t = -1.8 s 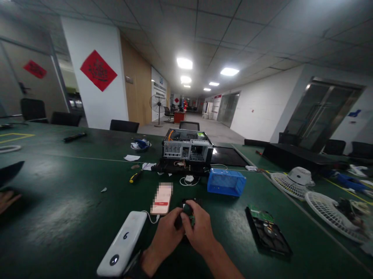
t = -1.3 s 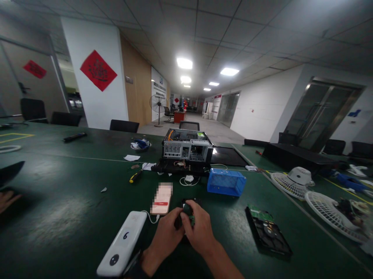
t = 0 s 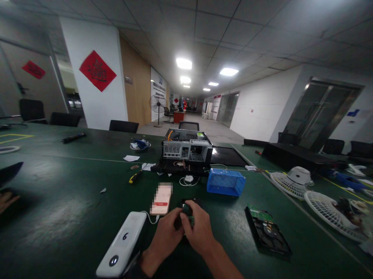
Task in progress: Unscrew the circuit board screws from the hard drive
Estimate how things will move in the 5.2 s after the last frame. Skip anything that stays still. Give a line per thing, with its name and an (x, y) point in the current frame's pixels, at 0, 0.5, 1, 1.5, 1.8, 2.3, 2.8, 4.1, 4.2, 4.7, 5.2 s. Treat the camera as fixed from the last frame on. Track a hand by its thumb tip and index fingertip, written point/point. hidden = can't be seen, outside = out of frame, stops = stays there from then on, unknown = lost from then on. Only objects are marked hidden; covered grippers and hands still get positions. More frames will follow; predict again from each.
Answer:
screwdriver with green and black handle: (186, 210) (186, 209) (188, 209) (187, 208) (187, 209) (186, 207) (186, 207) (187, 208) (188, 209) (186, 209) (212, 197)
left hand: (183, 220)/(187, 213) (183, 220)/(187, 214) (183, 220)/(186, 212) (184, 218)/(187, 215) (183, 219)/(186, 214) (185, 218)/(186, 215) (184, 219)/(188, 216) (183, 218)/(186, 213) (182, 218)/(187, 215) (183, 218)/(187, 215) (177, 210)/(179, 206)
right hand: (185, 215)/(185, 202) (186, 215)/(187, 198) (186, 213)/(187, 201) (188, 213)/(187, 198) (186, 213)/(186, 200) (188, 213)/(187, 198) (189, 213)/(188, 197) (186, 213)/(187, 198) (186, 213)/(187, 199) (185, 213)/(186, 198) (209, 195)/(208, 193)

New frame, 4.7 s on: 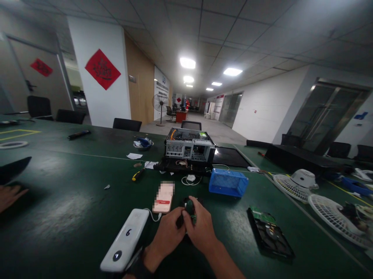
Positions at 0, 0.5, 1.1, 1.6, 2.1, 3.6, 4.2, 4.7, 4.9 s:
screwdriver with green and black handle: (189, 208) (215, 197) (213, 214) (208, 214) (190, 218) (196, 212) stops
left hand: (186, 216)/(190, 214) (180, 208)/(182, 205) (184, 221)/(187, 221) (185, 220)/(187, 220) (184, 210)/(188, 213) (181, 209)/(186, 209) (177, 207)/(180, 206) (180, 208)/(183, 208) (180, 208)/(184, 208)
right hand: (188, 212)/(189, 196) (212, 195)/(211, 193) (212, 218)/(214, 222) (209, 217)/(211, 219) (187, 217)/(185, 216) (192, 211)/(191, 209) (197, 213)/(199, 214) stops

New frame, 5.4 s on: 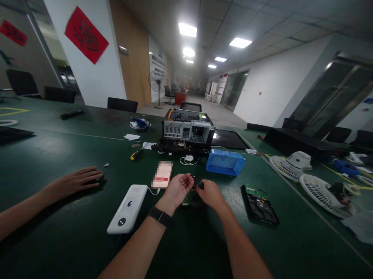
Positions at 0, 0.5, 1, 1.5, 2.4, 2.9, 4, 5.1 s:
screwdriver with green and black handle: (201, 185) (200, 184) (206, 195) (204, 195) (187, 191) stops
left hand: (185, 175)/(188, 173) (186, 181)/(188, 180) (177, 179)/(180, 177) (178, 179)/(181, 178) (186, 183)/(188, 182) (185, 181)/(187, 180) stops
right hand: (199, 185)/(200, 187) (196, 182)/(193, 181) (205, 198)/(207, 201) (204, 198)/(206, 200) (186, 189)/(184, 188) stops

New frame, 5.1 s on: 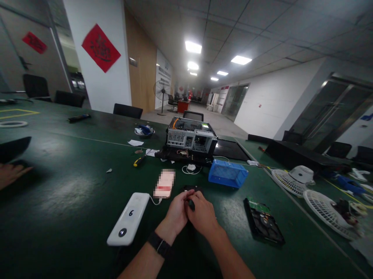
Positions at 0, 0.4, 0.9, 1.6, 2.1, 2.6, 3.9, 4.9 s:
right hand: (189, 203)/(187, 199) (191, 204)/(190, 203) (188, 202)/(186, 199) (186, 202)/(184, 199) (187, 201)/(185, 198) (186, 203)/(186, 202) (186, 205)/(187, 204) (186, 209)/(188, 207)

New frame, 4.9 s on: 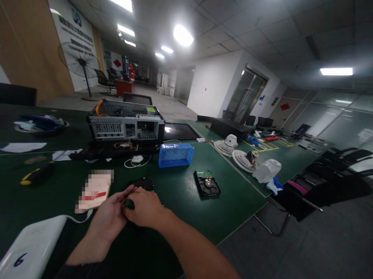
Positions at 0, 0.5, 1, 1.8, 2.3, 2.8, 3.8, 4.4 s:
screwdriver with green and black handle: (130, 205) (129, 203) (133, 201) (131, 200) (139, 198) (138, 202) (137, 203) (136, 206)
left hand: (127, 194)/(133, 186) (129, 192)/(134, 185) (130, 191)/(135, 185) (126, 190)/(131, 184) (124, 190)/(129, 184) (130, 191)/(137, 186) (132, 190)/(137, 186) (136, 191)/(139, 188)
right hand: (124, 208)/(129, 204) (124, 205)/(127, 201) (129, 205)/(129, 204) (124, 201)/(125, 200) (131, 202)/(128, 200) (133, 209)/(128, 211) (134, 205)/(134, 206) (136, 210)/(137, 213)

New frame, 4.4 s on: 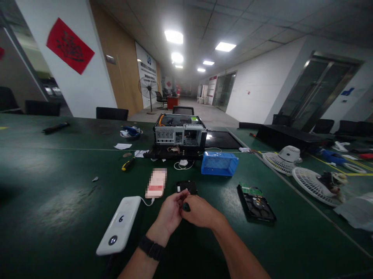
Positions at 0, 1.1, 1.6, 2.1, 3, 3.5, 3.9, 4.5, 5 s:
screwdriver with green and black handle: (185, 207) (183, 201) (188, 195) (189, 195) (185, 197) (184, 198) (186, 197) (189, 194) (189, 195)
right hand: (185, 210)/(186, 214) (180, 199)/(179, 198) (186, 190)/(185, 190) (187, 191)/(185, 189) (184, 195)/(182, 192) (183, 195)/(181, 192) (185, 193)/(183, 191) stops

